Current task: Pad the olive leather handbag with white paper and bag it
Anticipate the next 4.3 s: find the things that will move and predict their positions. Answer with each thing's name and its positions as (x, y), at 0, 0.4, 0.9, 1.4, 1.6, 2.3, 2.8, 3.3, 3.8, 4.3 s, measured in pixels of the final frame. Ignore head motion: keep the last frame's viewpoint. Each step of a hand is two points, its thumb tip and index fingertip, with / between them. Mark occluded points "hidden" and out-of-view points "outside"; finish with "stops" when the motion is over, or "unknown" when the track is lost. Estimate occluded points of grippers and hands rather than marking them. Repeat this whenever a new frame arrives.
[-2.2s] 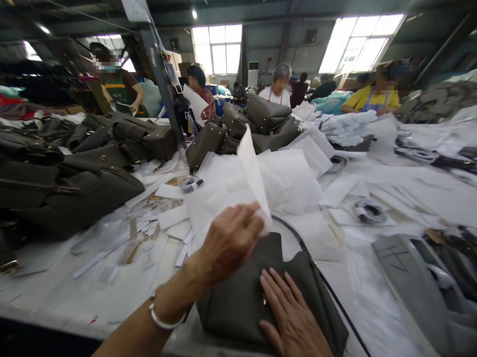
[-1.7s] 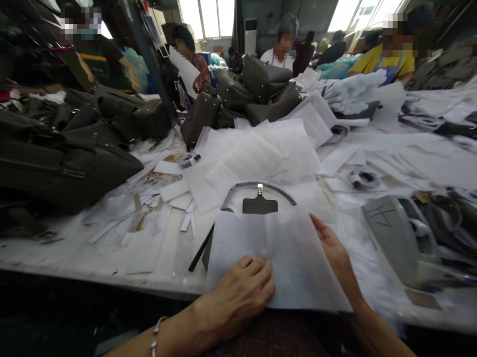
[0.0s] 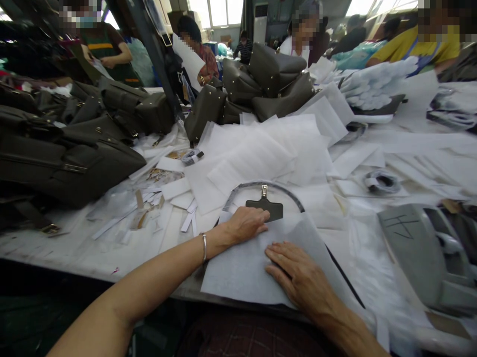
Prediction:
olive leather handbag: (265, 253) (265, 253) (265, 253) (265, 253) (265, 253) (265, 253) (265, 253) (268, 259) stops
large white padding sheet: (261, 263) (268, 256) (266, 254) (268, 247) (268, 248) (267, 242) (268, 237) (267, 241) (268, 243) (268, 246)
left hand: (266, 228)/(264, 222) (269, 287)/(273, 270) (266, 303)/(274, 283) (261, 277)/(265, 274) (260, 273)/(267, 260) (266, 273)/(277, 258) (257, 263)/(274, 251) (262, 266)/(272, 265) (259, 267)/(265, 274) (256, 279)/(262, 283)
right hand: (270, 265)/(264, 252) (271, 263)/(263, 255) (280, 252)/(274, 251) (283, 277)/(272, 263) (285, 294)/(269, 264) (282, 273)/(268, 255) (286, 276)/(271, 259) (283, 274)/(271, 270) (272, 271)/(269, 279) (271, 279)/(270, 287)

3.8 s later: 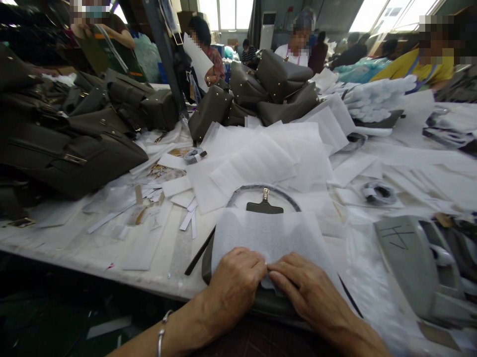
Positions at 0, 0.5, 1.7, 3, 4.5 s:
olive leather handbag: (267, 263) (266, 268) (265, 270) (264, 267) (265, 272)
large white padding sheet: (268, 246) (267, 250) (267, 251) (266, 250) (265, 260)
left hand: (259, 270)/(264, 277) (255, 283)/(260, 287) (255, 287)/(254, 282) (259, 244)/(264, 241) (259, 228)/(252, 232)
right hand: (272, 275)/(269, 283) (269, 283)/(268, 291) (264, 273)/(261, 278) (263, 237)/(261, 241) (264, 234)/(277, 238)

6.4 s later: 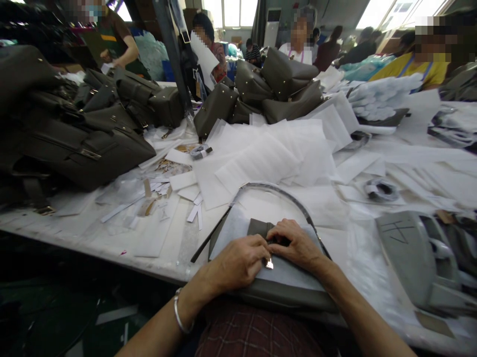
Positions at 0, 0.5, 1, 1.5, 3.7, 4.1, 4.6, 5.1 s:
left hand: (260, 256)/(272, 262) (274, 308)/(273, 271) (276, 314)/(273, 276) (273, 309)/(275, 273) (257, 271)/(264, 271) (243, 257)/(245, 238) (272, 261)/(265, 222) (269, 261)/(264, 222)
right hand: (265, 244)/(269, 242) (266, 245)/(269, 243) (270, 266)/(263, 262) (264, 269)/(263, 265) (270, 267)/(273, 234) (274, 264)/(282, 235) (276, 262)/(284, 233) (259, 279)/(263, 242)

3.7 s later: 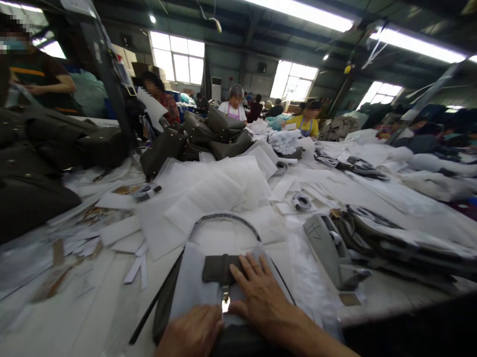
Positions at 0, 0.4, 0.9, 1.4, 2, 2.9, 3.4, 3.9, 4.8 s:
olive leather handbag: (222, 297) (226, 305) (229, 304) (227, 303) (228, 300) (235, 259) (233, 273) (232, 289) (223, 292)
large white padding sheet: (222, 289) (225, 292) (228, 291) (226, 293) (226, 292) (257, 261) (247, 270) (235, 282) (219, 287)
left hand: (214, 315)/(222, 312) (200, 306)/(201, 280) (232, 297)/(223, 255) (229, 298)/(221, 255) (231, 355)/(236, 288) unknown
right hand: (230, 306)/(230, 266) (236, 300)/(239, 264) (237, 297)/(241, 261) (219, 327)/(222, 278) (260, 304)/(236, 291) (246, 303)/(237, 285) unknown

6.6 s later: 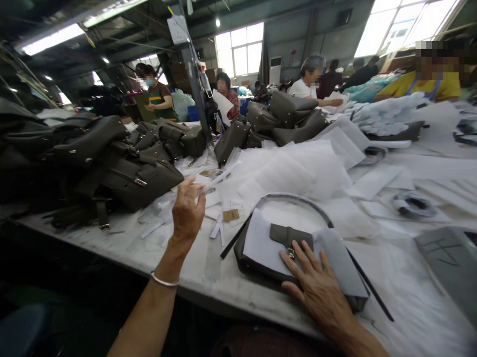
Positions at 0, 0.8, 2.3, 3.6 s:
white rectangular foam strip: (205, 188) (287, 256) (287, 254) (292, 261)
left hand: (203, 194)/(206, 188) (283, 271)/(293, 257) (295, 274)/(305, 260) (297, 283)/(305, 269)
right hand: (284, 278)/(280, 252) (318, 295)/(313, 297) (328, 281)/(308, 260) (314, 285)/(304, 264)

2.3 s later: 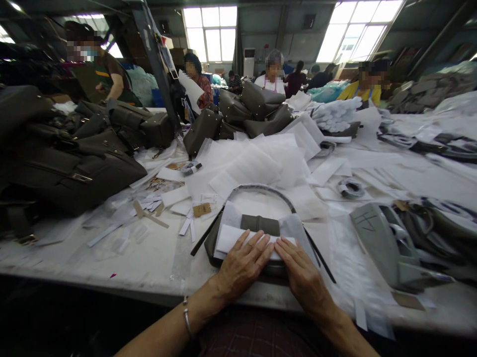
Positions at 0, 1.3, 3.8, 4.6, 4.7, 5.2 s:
long folded translucent white wrap: hidden hidden outside (291, 276) (283, 277) (246, 275)
left hand: (264, 260)/(272, 246) (266, 267)/(273, 254) (273, 266)/(279, 250) (274, 262)/(287, 250) (275, 262)/(287, 250) (278, 276)/(284, 256)
right hand: (291, 261)/(275, 245) (279, 267)/(272, 249) outside (293, 277)/(291, 271) (286, 272)/(284, 271) (280, 274)/(280, 280)

